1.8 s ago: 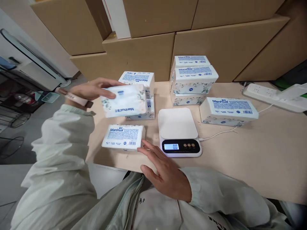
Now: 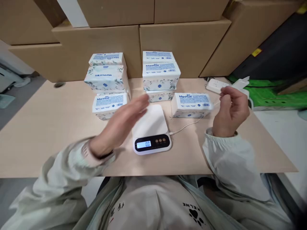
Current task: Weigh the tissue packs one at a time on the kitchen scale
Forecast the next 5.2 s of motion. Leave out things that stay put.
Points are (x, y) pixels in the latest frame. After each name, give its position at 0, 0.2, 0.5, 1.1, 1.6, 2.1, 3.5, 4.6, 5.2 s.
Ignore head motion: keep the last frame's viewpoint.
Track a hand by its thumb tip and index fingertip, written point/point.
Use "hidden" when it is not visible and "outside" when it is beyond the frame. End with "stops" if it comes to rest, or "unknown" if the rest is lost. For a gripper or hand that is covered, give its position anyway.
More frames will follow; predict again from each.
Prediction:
Manhua tissue pack: (192, 105) (193, 106) (186, 103) (151, 115) (151, 115) (151, 115) (151, 115) (96, 98) (101, 96)
left hand: (143, 104)/(150, 99) (182, 87)/(187, 92) (169, 101)/(182, 99) (113, 120)/(122, 109) (103, 122)/(122, 111) (102, 123)/(122, 111) (107, 124)/(124, 114) (96, 115)/(85, 99) (104, 115)/(99, 96)
right hand: (222, 97)/(218, 91) (212, 98)/(204, 100) (205, 111)/(199, 98) (191, 113)/(184, 105) (201, 108)/(185, 109) (199, 108)/(183, 110) (184, 116)/(179, 117) (116, 118)/(118, 97) (179, 82)/(176, 79)

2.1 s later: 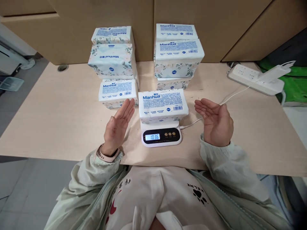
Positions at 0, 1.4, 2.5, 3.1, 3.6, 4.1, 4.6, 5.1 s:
Manhua tissue pack: (163, 106) (163, 106) (102, 83) (106, 81) stops
Manhua tissue pack: (178, 58) (178, 58) (178, 58) (178, 58) (175, 72) (160, 104) stops
left hand: (110, 113)/(130, 101) (115, 115)/(132, 103) (102, 104)/(89, 84) (113, 106)/(107, 82) (146, 80)/(157, 71) (126, 125)/(129, 110) (117, 124)/(124, 116) (117, 124)/(126, 118)
right hand: (224, 101)/(201, 101) (201, 109)/(195, 110) (124, 107)/(126, 83) (203, 66)/(198, 62) (194, 82)/(188, 64) (196, 110)/(187, 97) (206, 107)/(192, 102) (205, 107)/(192, 103)

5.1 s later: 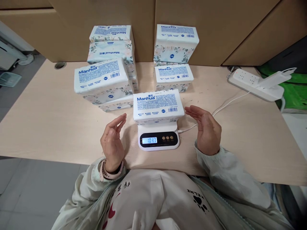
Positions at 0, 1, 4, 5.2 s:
Manhua tissue pack: (174, 77) (174, 77) (158, 103) (155, 111)
left hand: (113, 127)/(122, 120) (114, 127)/(124, 119) (125, 119)/(133, 103) (106, 119)/(119, 110)
right hand: (205, 113)/(191, 108) (198, 114)/(190, 110) (186, 114)/(179, 97) (213, 116)/(205, 109)

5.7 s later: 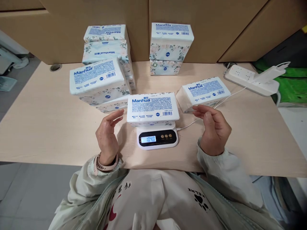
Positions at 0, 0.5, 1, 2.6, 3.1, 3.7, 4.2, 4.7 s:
Manhua tissue pack: (153, 109) (153, 109) (153, 110) (227, 62) stops
Manhua tissue pack: (171, 42) (171, 42) (171, 42) (171, 42) (172, 59) (169, 95) (155, 112) (156, 111)
Manhua tissue pack: (166, 68) (166, 68) (166, 68) (166, 68) (167, 84) (167, 81) stops
left hand: (105, 119)/(119, 113) (103, 119)/(119, 115) (112, 119)/(125, 111) unknown
right hand: (206, 113)/(199, 107) (201, 113)/(196, 108) (178, 121)/(173, 103) (184, 55)/(187, 53) (186, 73)/(182, 65) (192, 122)/(197, 93) (174, 130)/(174, 110) (197, 120)/(194, 107)

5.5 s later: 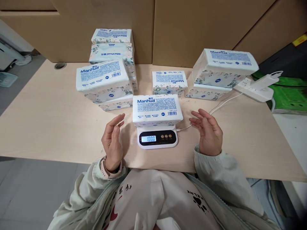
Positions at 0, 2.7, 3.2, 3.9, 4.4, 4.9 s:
Manhua tissue pack: (157, 111) (171, 58) (165, 63) stops
Manhua tissue pack: (169, 82) (169, 82) (165, 93) (158, 111) stops
left hand: (117, 125)/(121, 117) (155, 59)/(147, 42) unknown
right hand: (203, 116)/(198, 110) (177, 63)/(187, 39) unknown

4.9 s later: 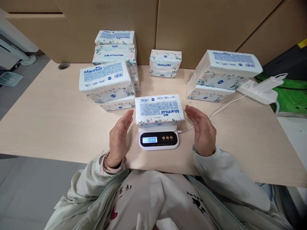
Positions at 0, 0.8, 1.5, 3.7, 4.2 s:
Manhua tissue pack: (159, 111) (159, 111) (159, 111) (162, 45) (164, 44)
right hand: (202, 117)/(190, 108) (204, 118)/(189, 110) (204, 117)/(190, 110) (173, 55)/(175, 49) (143, 70)/(140, 67)

